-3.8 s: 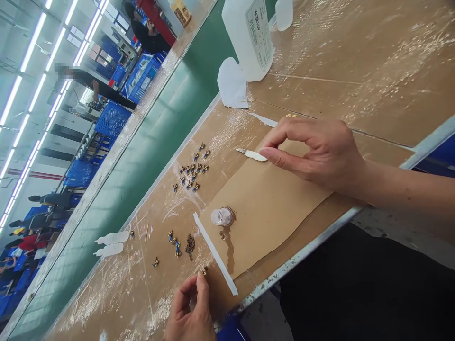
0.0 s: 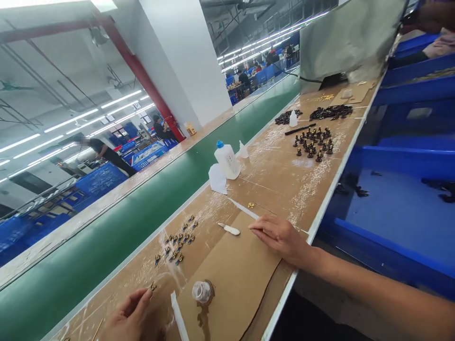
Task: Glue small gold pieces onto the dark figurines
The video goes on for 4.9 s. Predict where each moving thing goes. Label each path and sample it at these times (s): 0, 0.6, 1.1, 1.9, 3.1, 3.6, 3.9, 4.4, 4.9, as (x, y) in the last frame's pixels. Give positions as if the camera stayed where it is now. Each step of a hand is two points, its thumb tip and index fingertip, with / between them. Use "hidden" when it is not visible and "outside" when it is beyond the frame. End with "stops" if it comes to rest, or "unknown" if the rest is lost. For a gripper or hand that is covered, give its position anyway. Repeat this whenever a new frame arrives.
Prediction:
small dark figurine with gold piece: (153, 287) (157, 276) stops
small dark figurine with gold piece: hidden hidden outside (180, 313) outside outside outside outside outside
left hand: (155, 288)/(148, 292) (113, 321)/(110, 327) outside (177, 321)/(177, 318) outside outside unknown
right hand: (255, 232)/(249, 233) (257, 227)/(254, 225) (258, 229)/(257, 222) (255, 230)/(253, 230) stops

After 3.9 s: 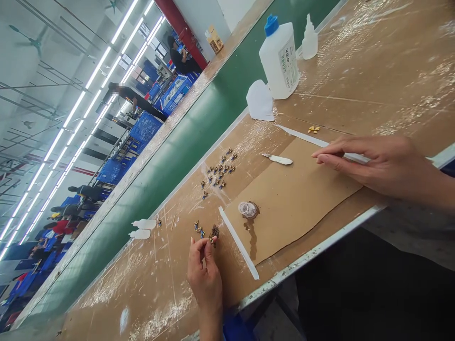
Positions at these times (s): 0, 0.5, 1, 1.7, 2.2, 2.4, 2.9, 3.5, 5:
small dark figurine with gold piece: (209, 240) (212, 240) (217, 238) (218, 251) (220, 250) (220, 250) (219, 249) (237, 212) (216, 239)
right hand: (327, 155)/(319, 159) (324, 157)/(317, 157) (324, 157)/(319, 157) (324, 157)/(320, 157) (323, 159)/(319, 159) (323, 161)/(319, 160) (322, 161)/(319, 159) (324, 159)/(317, 160) (336, 154)/(329, 159)

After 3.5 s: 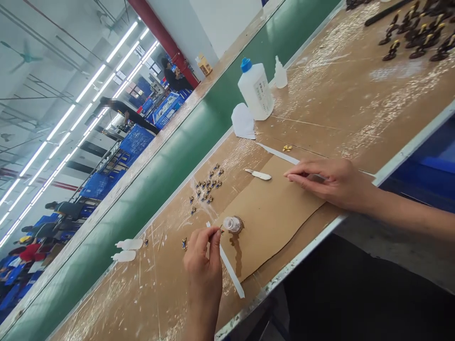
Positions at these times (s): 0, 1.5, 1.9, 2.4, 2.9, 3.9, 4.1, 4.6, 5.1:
small dark figurine with gold piece: (221, 229) (203, 257) (210, 264) stops
left hand: (218, 233)/(220, 231) (201, 260)/(195, 262) (207, 267)/(204, 269) (207, 265)/(203, 268) (209, 265)/(203, 268) (209, 265)/(204, 267) (209, 263)/(203, 267) (210, 262)/(204, 265) (210, 262)/(207, 265)
right hand: (293, 178)/(288, 178) (301, 174)/(296, 178) (298, 177)/(293, 178) (298, 174)/(291, 178) (299, 173)/(291, 178) (298, 174)/(293, 178) (298, 174)/(292, 179) (264, 293)/(250, 285) (226, 288)/(214, 267)

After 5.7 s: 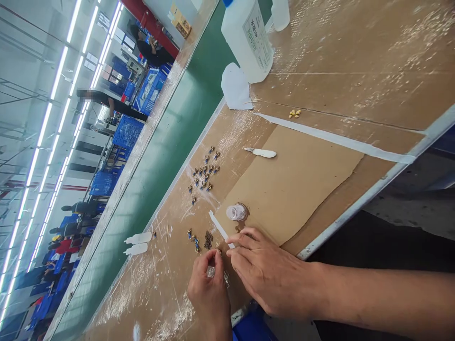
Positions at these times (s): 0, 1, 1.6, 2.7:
small dark figurine with gold piece: (219, 249) (218, 247) (213, 276) (221, 302)
left hand: (219, 253)/(218, 253) (219, 250)/(216, 251) (207, 284)/(203, 282) (218, 307)/(221, 309)
right hand: (245, 274)/(235, 266) (245, 277)/(238, 270) (218, 267)/(213, 275) (229, 311)/(220, 297)

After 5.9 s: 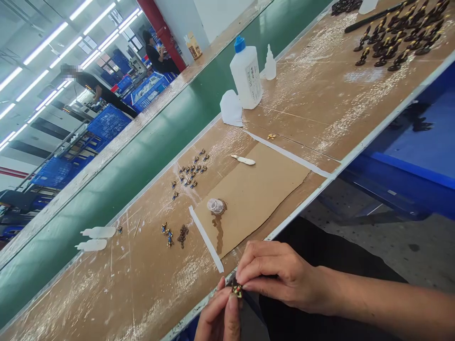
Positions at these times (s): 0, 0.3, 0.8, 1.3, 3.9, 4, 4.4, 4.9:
small dark figurine with gold piece: (237, 289) (238, 289) (244, 292) (247, 297) hidden (176, 195) stops
left hand: (235, 297)/(232, 294) (235, 296)/(233, 292) (236, 295)/(241, 304) (239, 300)/(242, 312) unknown
right hand: (247, 288)/(239, 287) (249, 287)/(240, 288) (253, 288)/(243, 289) (254, 292)/(245, 293) (259, 186)/(251, 186) (259, 186)/(251, 186) stops

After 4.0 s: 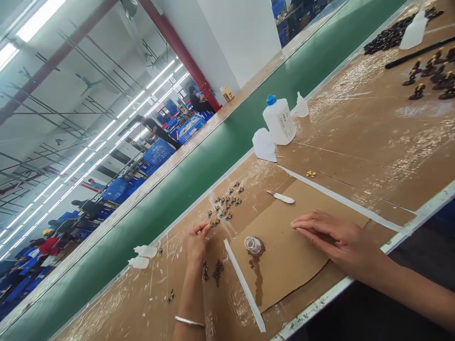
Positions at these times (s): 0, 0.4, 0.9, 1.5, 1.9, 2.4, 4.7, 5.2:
small dark figurine with gold piece: (171, 297) (171, 297) (171, 297) (171, 297) (171, 297) (171, 297) (175, 288) hidden
left hand: (203, 224)/(202, 228) (209, 289)/(211, 288) (216, 291)/(220, 288) (224, 296)/(225, 298) (225, 303)/(227, 304) (226, 316)/(227, 307) (174, 293)/(172, 294) unknown
right hand: (303, 232)/(294, 230) (304, 236)/(296, 234) (302, 236)/(296, 233) (302, 235)/(296, 234) (302, 236)/(295, 234) (300, 237)/(294, 235) (302, 226)/(300, 226) (327, 215)/(321, 202)

